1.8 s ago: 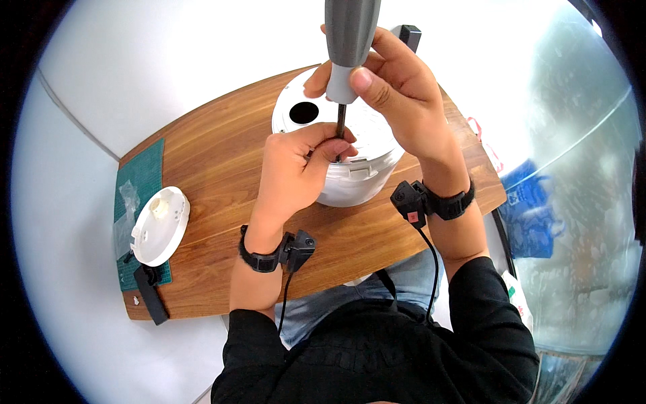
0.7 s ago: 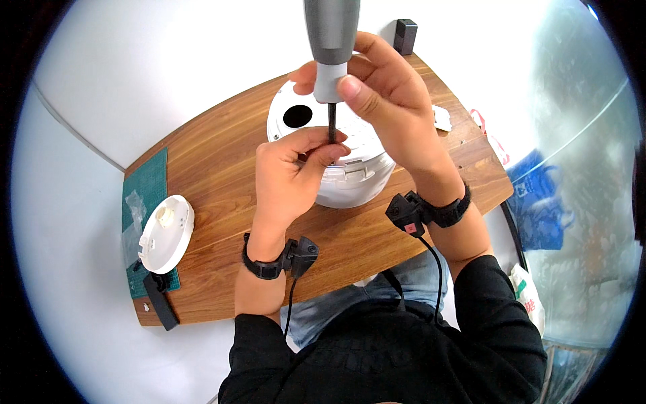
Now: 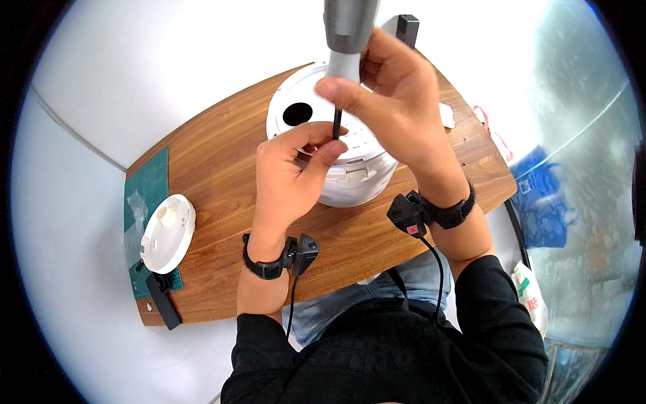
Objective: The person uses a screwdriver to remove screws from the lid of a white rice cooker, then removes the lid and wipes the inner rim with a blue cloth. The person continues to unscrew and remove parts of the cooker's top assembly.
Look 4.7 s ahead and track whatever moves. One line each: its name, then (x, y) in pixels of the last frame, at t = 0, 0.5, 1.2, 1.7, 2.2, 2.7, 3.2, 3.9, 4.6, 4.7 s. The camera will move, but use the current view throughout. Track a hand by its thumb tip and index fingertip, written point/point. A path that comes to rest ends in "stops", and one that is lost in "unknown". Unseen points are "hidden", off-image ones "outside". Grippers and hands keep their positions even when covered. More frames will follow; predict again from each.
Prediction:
gray-handled screwdriver: (345, 56) (328, 57) (336, 56) (387, 50) (508, 132) (513, 146) (512, 146) (451, 124) (435, 109) (434, 106)
white rice cooker body: (349, 170) (349, 170) (349, 170) (349, 170) (349, 170) (349, 170) (349, 170) (349, 170) (343, 153) (342, 154)
small metal screw: hidden hidden hidden (328, 151) (435, 178) hidden hidden hidden hidden hidden
left hand: (339, 144)/(341, 135) (339, 148)/(337, 138) (336, 163)/(338, 131) (334, 154)/(332, 126) (434, 186)/(434, 170) (449, 179)/(449, 176) (449, 178)/(451, 176) (324, 196)/(303, 140) (354, 184)/(315, 148) (357, 181)/(318, 147)
right hand: (316, 88)/(326, 33) (314, 85)/(319, 26) (311, 75)/(319, 31) (360, 47)/(366, 22) (512, 125)/(503, 107) (510, 137)/(513, 135) (509, 138)/(512, 133) (442, 124)/(437, 103) (426, 98)/(416, 84) (425, 95)/(414, 81)

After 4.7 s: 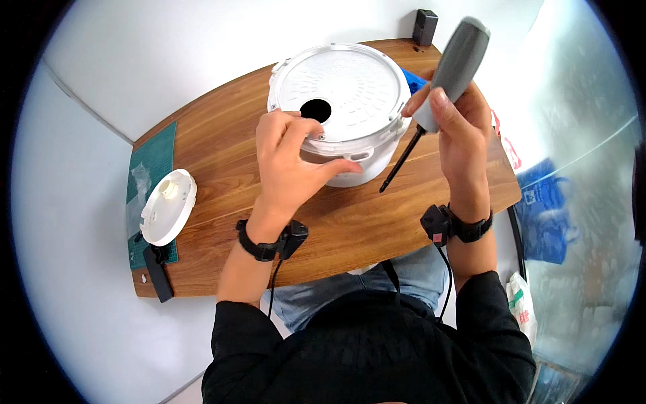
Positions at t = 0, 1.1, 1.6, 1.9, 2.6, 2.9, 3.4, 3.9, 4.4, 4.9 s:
gray-handled screwdriver: (438, 101) (374, 42) (362, 39) (336, 45) (344, 42) (342, 41) (345, 39) (343, 38) (340, 40) (339, 32)
left hand: (356, 170)/(319, 132) (340, 127)/(346, 121) (340, 127)/(348, 121) (341, 121)/(352, 112) (344, 121)/(346, 112) (343, 122)/(343, 112) (344, 121)/(345, 110) (338, 119)/(343, 113) (346, 124)/(347, 114) (345, 118)/(349, 114)
right hand: (429, 88)/(421, 74) (357, 21)/(366, 13) (324, 49)/(338, 22) (329, 59)/(319, 21) (328, 54)/(326, 25) (314, 59)/(316, 31) (318, 56)/(324, 22) (332, 51)/(328, 7) (334, 47)/(323, 15) (335, 34)/(327, 4)

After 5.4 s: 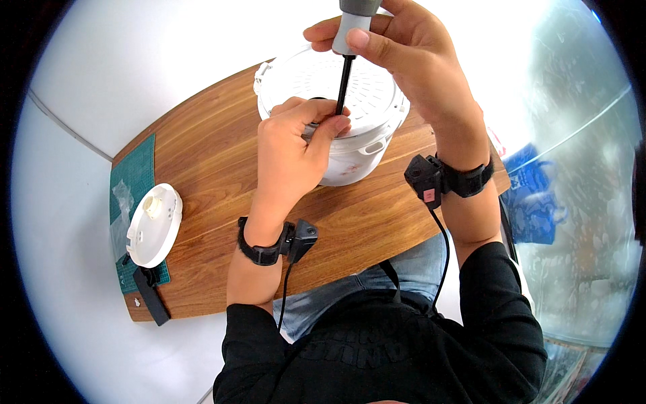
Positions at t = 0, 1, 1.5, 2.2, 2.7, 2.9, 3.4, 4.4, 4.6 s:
gray-handled screwdriver: (354, 26) (371, 30) (386, 36) (388, 41) (382, 40) (398, 31) (500, 129) (511, 171) (509, 167)
small metal screw: hidden hidden hidden hidden (335, 128) (334, 123) (399, 175) hidden hidden
left hand: (348, 119)/(345, 113) (332, 138)/(339, 105) (335, 138)/(338, 106) (337, 133)/(334, 118) (335, 130)/(331, 115) (334, 123)/(331, 108) (413, 173)/(411, 161) (449, 187)/(450, 183) (449, 187)/(450, 183)
right hand: (338, 22)/(328, 1) (353, 20)/outside (370, 32)/outside (378, 36)/outside (364, 28)/outside (386, 8)/outside (507, 123)/(503, 98) (515, 166)/(518, 159) (514, 163)/(516, 156)

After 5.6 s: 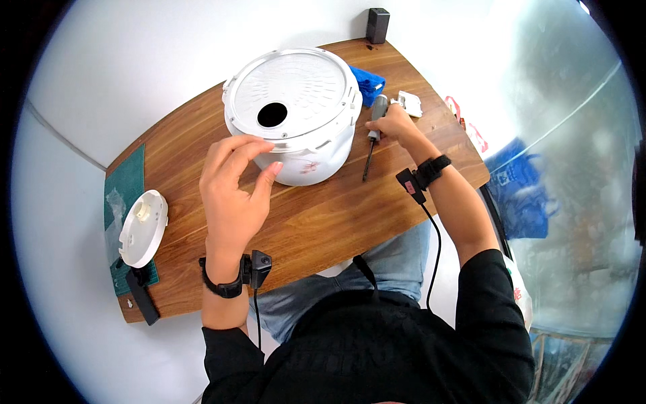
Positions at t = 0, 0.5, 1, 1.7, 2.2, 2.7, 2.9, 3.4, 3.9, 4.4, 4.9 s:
white rice cooker body: (299, 135) (299, 135) (299, 135) (299, 135) (299, 135) (299, 135) (299, 135) (299, 135) (287, 123) (242, 128) (237, 119)
round inner lid with hole: (291, 95) (291, 95) (288, 90) (170, 207) (191, 203) (184, 192) (178, 188) (176, 182) (168, 177) stops
blue cloth: (368, 85) (368, 85) (368, 85) (368, 85) (368, 85) (368, 85) (368, 85) (368, 85) (368, 85) (368, 85) (345, 82)
left hand: (277, 164)/(270, 146) (266, 142)/(246, 111) (271, 136)/(251, 113) (159, 249)/(148, 231) (177, 235)/(167, 220) (174, 228)/(161, 215) (165, 221)/(156, 210) (166, 223)/(154, 202) (193, 204)/(180, 175) (262, 169)/(246, 143) (257, 156)/(240, 135)
right hand: (368, 124)/(381, 123) (373, 107)/(393, 85) (347, 120)/(349, 79) (211, 217)/(208, 196) (230, 217)/(231, 201) (270, 252)/(246, 219) (316, 213)/(299, 183) (366, 126)/(360, 89) (336, 152)/(329, 113) (277, 152)/(256, 132) (331, 88)/(332, 50)

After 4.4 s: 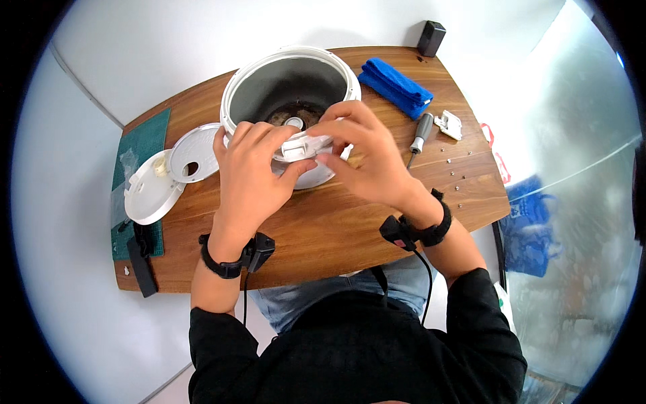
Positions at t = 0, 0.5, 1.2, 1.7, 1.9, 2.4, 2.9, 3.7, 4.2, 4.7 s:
white rice cooker body: (291, 116) (281, 102) (275, 102) (264, 96) stops
blue cloth: (396, 87) (388, 87) (399, 71) (297, 117) (302, 119) (305, 125) (319, 113) (324, 121) (309, 129) (333, 117)
left hand: (306, 165)/(295, 134) (304, 150)/(290, 124) (303, 152)/(290, 125) (279, 144)/(279, 122) (282, 144)/(280, 122) (281, 147)/(275, 122) (290, 145)/(279, 121) stops
right hand: (328, 151)/(314, 127) (375, 91)/(383, 53) (382, 72)/(399, 39) (313, 145)/(279, 111) (318, 138)/(289, 115) (317, 146)/(284, 118) (336, 131)/(315, 91) (339, 137)/(311, 107) (324, 148)/(293, 102) (340, 136)/(316, 97)

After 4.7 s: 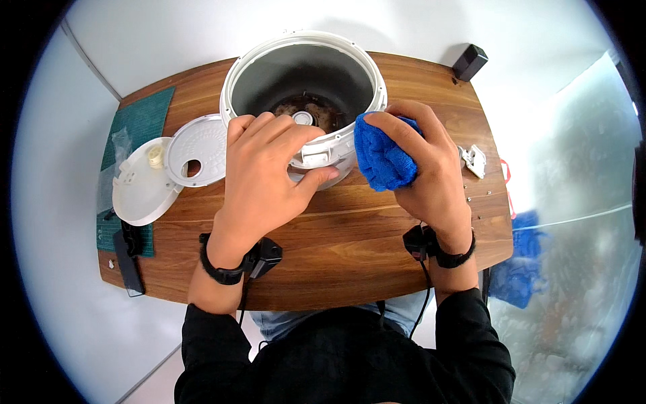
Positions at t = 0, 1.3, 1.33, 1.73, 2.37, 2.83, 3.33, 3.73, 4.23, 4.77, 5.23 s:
blue cloth: (386, 154) (395, 143) (401, 138) (418, 112) (420, 98) (413, 108) (388, 144) (402, 135) (397, 132) (394, 135) (390, 147)
left hand: (323, 169)/(318, 141) (328, 168)/(320, 140) (329, 168)/(319, 139) (337, 168)/(323, 139) (340, 167)/(325, 137) (339, 165)/(326, 134) stops
right hand: (381, 169)/(369, 123) (383, 146)/(360, 112) (391, 138)/(367, 106) (410, 111)/(378, 87) (411, 96)/(376, 86) (408, 107)/(373, 93) (370, 145)/(340, 121) (388, 133)/(359, 107) (389, 131)/(365, 101) (390, 129)/(364, 104) (380, 148)/(355, 113)

